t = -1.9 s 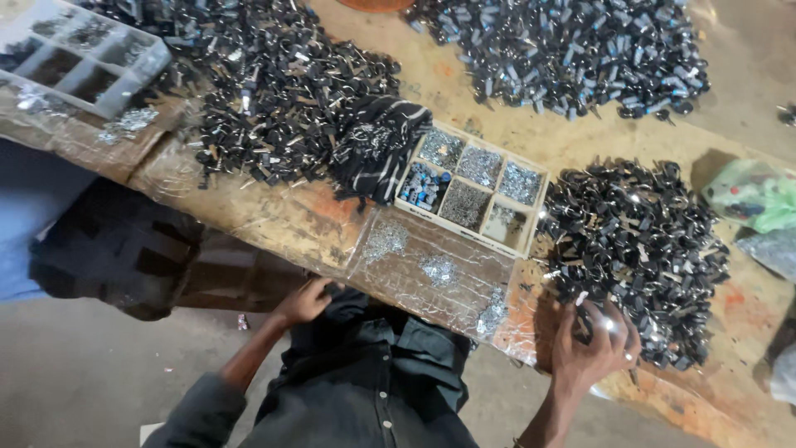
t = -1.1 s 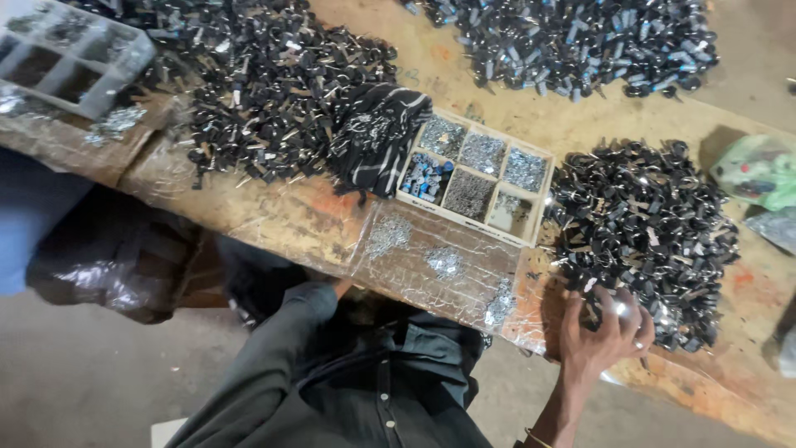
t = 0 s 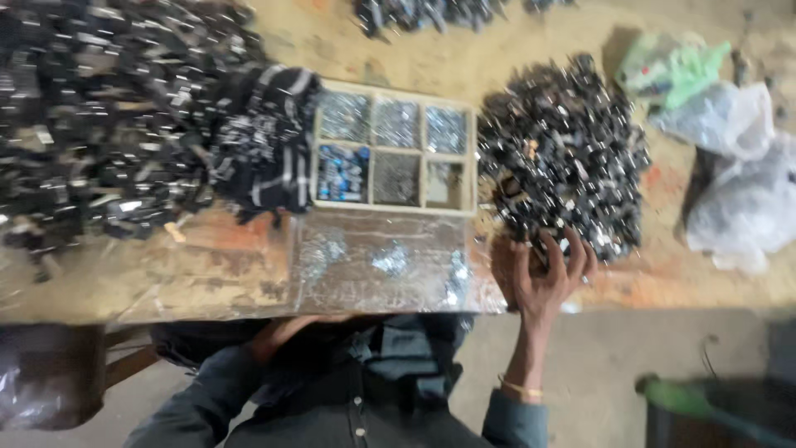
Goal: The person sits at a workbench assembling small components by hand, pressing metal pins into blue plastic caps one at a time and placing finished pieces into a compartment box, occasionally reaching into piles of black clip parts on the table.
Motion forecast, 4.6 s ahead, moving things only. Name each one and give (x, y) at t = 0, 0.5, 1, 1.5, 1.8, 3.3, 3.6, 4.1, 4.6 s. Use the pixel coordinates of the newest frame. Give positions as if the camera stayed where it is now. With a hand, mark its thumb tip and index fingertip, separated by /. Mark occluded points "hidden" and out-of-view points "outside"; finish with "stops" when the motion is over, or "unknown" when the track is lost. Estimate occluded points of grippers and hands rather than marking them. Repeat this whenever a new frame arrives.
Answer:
blue-capped metal lock cylinder: hidden hidden hidden hidden hidden hidden (190, 314) (192, 320) (225, 298)
black-headed keys on a ring: hidden hidden hidden (464, 283) (411, 319) (353, 306) stops
left hand: (353, 308)/(352, 286) (336, 309)/(337, 287) (314, 337)/(316, 312) (287, 359)/(288, 332) (273, 374)/(273, 349) (182, 427)/(180, 414) (193, 325)/(185, 306) (186, 330)/(192, 312) (220, 311)/(223, 291)
right hand: (524, 247)/(542, 237) (490, 270)/(506, 259) (418, 244)/(423, 232) (426, 314)/(428, 318) (367, 346)/(373, 348) (251, 317)/(255, 311) (249, 316)/(250, 311) (254, 305)/(252, 296) (254, 286)/(243, 277)

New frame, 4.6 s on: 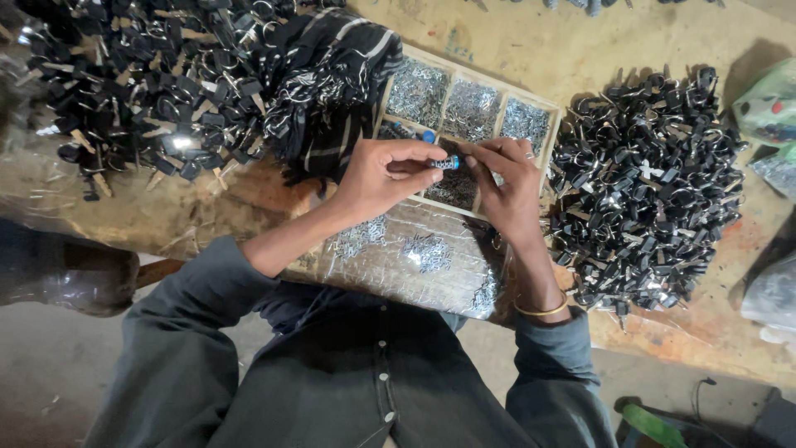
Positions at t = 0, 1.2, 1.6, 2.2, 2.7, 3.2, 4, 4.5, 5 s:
blue-capped metal lock cylinder: (445, 163) (422, 135) (414, 139) (413, 142) (410, 145) (411, 144) (411, 138) (400, 142) (397, 148)
left hand: (437, 175)/(443, 155) (412, 150)/(417, 128) (411, 151)/(414, 130) (410, 153)/(411, 134) (407, 155)/(411, 138) (401, 154)/(405, 138) (401, 150)/(405, 131) (396, 152)/(400, 131) (394, 159)/(398, 140)
right hand: (470, 160)/(466, 145) (432, 152)/(436, 141) (428, 144)/(423, 138) (420, 138)/(418, 131) (417, 153)/(416, 136) (421, 150)/(421, 130) (433, 131)/(439, 114) (411, 143)/(438, 106) (402, 154)/(418, 113)

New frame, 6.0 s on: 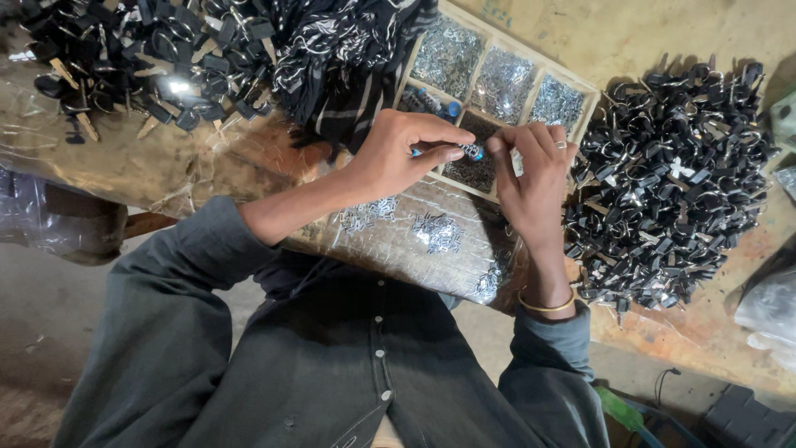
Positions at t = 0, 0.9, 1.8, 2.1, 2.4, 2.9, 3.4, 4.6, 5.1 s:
left hand: (460, 156)/(473, 137) (456, 160)/(458, 147) (454, 159)/(456, 146) (454, 159)/(455, 146) (454, 159)/(456, 146) (451, 160)/(451, 147) (449, 161)/(451, 150) (446, 161)/(447, 150) (443, 162)/(444, 149)
right hand: (492, 141)/(499, 143) (481, 154)/(477, 139) (478, 155)/(474, 143) (476, 156)/(471, 142) (473, 161)/(476, 143) (490, 139)/(498, 140) (478, 155)/(481, 142) (475, 153)/(470, 145) (472, 157)/(466, 144)

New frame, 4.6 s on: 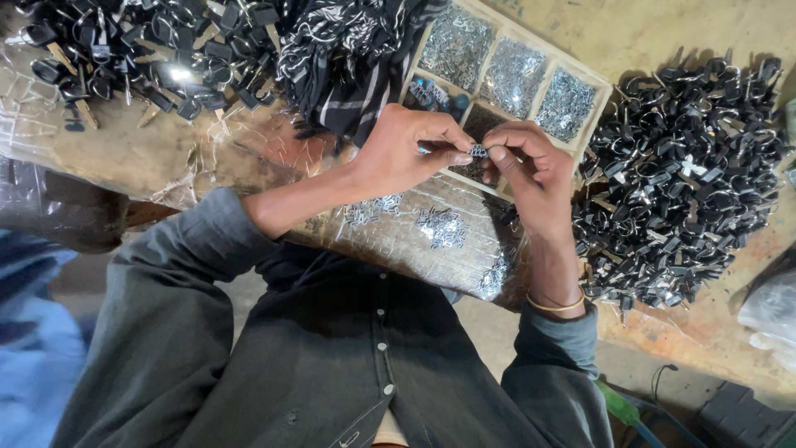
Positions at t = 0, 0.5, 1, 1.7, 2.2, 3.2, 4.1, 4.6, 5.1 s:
blue-capped metal lock cylinder: (478, 151) (474, 153) (453, 161) (307, 270) (323, 293) (360, 290) (353, 290) stops
left hand: (464, 159)/(465, 148) (460, 160)/(462, 147) (437, 166)/(437, 154) (293, 277)/(297, 254) (312, 304)/(311, 287) (348, 304)/(353, 289) (343, 302)/(343, 286) stops
right hand: (494, 151)/(488, 143) (489, 155)/(484, 142) (495, 242)/(502, 231) (318, 309)/(345, 268) (341, 310)/(360, 277) (369, 305)/(384, 297) (365, 306)/(368, 302) (358, 301)/(366, 300) (371, 315)/(374, 307)

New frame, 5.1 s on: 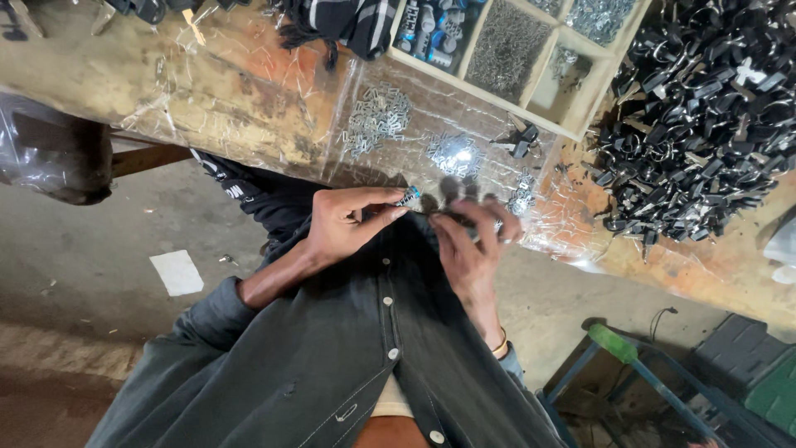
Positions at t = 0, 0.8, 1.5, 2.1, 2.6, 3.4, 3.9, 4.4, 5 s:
blue-capped metal lock cylinder: (408, 197) (410, 198) (401, 191) (403, 186) (402, 189) (415, 194) (415, 193) (412, 183) (396, 171)
left hand: (399, 211)/(398, 193) (394, 214)/(399, 196) (390, 205)/(387, 187) (391, 201)/(388, 183) (391, 203)/(389, 185) (399, 211)/(403, 201) (398, 208)/(401, 189) (398, 200)/(400, 180) (385, 187)/(382, 168)
right hand: (433, 223)/(439, 212) (416, 209)/(432, 200) (462, 213)/(490, 189) (468, 221)/(479, 212) (465, 225)/(474, 218) (419, 213)/(427, 210) (463, 218)/(464, 210) (418, 198)/(423, 194) (420, 177)/(416, 155)

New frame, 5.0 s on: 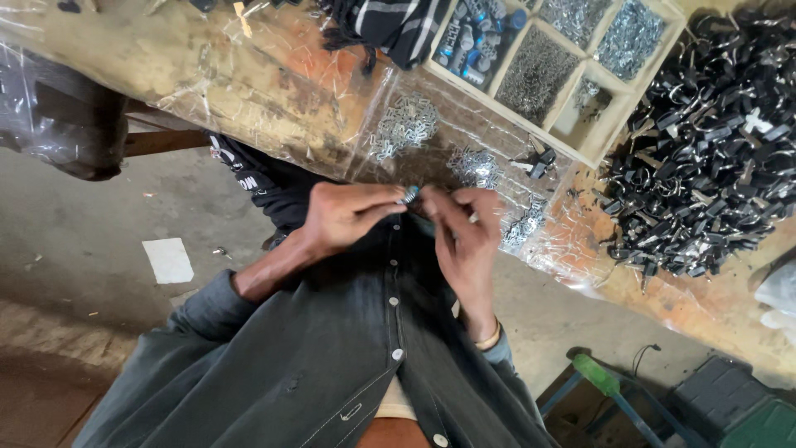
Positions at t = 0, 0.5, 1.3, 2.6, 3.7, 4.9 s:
blue-capped metal lock cylinder: (409, 194) (412, 177) (440, 192) (464, 212) hidden hidden
black-headed keys on a ring: (539, 162) (539, 162) (539, 162) (523, 228) hidden hidden
left hand: (397, 207)/(396, 190) (399, 192)/(397, 172) (420, 204)/(427, 193) (461, 216)/(462, 198) (424, 209)/(425, 188) (478, 38)/(470, 29)
right hand: (431, 202)/(430, 183) (434, 216)/(434, 207) (441, 208)/(462, 185) (490, 222)/(503, 207) (658, 195)/(692, 187) (566, 170)/(573, 185)

